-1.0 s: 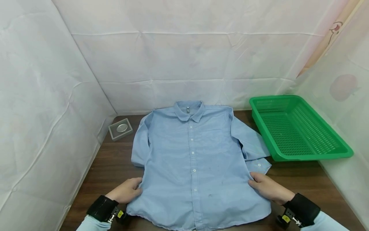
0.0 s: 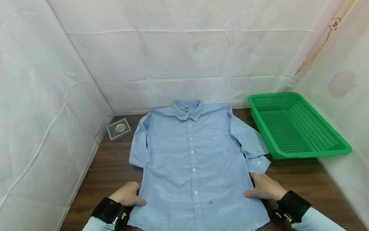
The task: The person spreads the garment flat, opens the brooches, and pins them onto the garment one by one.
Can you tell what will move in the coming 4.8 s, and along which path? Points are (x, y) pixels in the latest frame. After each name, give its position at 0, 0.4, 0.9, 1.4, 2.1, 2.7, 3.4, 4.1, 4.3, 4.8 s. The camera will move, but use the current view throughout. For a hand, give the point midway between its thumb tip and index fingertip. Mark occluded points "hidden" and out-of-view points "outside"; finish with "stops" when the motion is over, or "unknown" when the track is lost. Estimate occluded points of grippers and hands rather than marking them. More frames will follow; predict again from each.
left hand: (141, 203) (141, 202) (164, 169) (197, 162) (206, 167) unknown
right hand: (247, 189) (246, 187) (255, 178) (254, 176) (257, 170) (262, 165) (271, 141) (223, 138) (208, 148) (198, 166)

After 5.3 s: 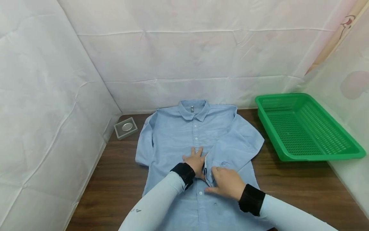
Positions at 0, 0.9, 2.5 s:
left hand: (209, 167) (214, 181) unknown
right hand: (209, 186) (232, 152) unknown

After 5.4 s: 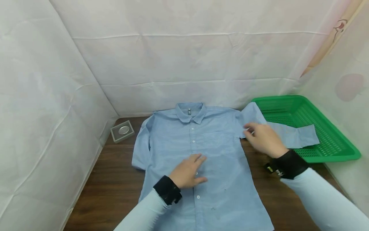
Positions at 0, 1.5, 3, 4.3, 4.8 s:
left hand: (206, 170) (136, 166) (110, 137) (112, 177) (108, 164)
right hand: (245, 130) (209, 157) stops

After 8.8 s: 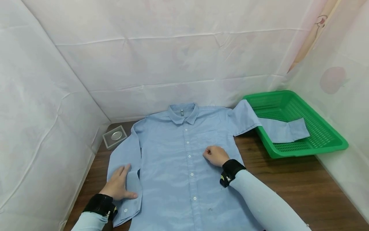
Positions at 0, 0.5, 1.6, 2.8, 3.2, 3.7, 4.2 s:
left hand: (131, 181) (128, 189) (110, 145) (108, 149) stops
right hand: (205, 156) (205, 156) (195, 157) (194, 159) (194, 161) stops

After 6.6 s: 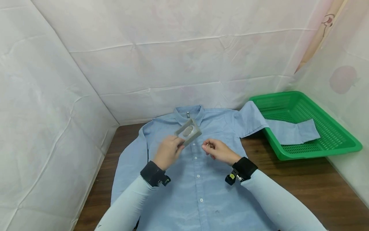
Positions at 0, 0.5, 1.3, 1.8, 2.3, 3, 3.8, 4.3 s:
gray-framed brooch case: (189, 132) (194, 137) (203, 146) (205, 141) (203, 145) stops
left hand: (183, 145) (193, 149) (199, 156) (195, 150) (195, 150) (195, 156) (193, 154) (191, 154)
right hand: (202, 148) (199, 148) (201, 153) (203, 157) (201, 163) (200, 163) (199, 161) (197, 159)

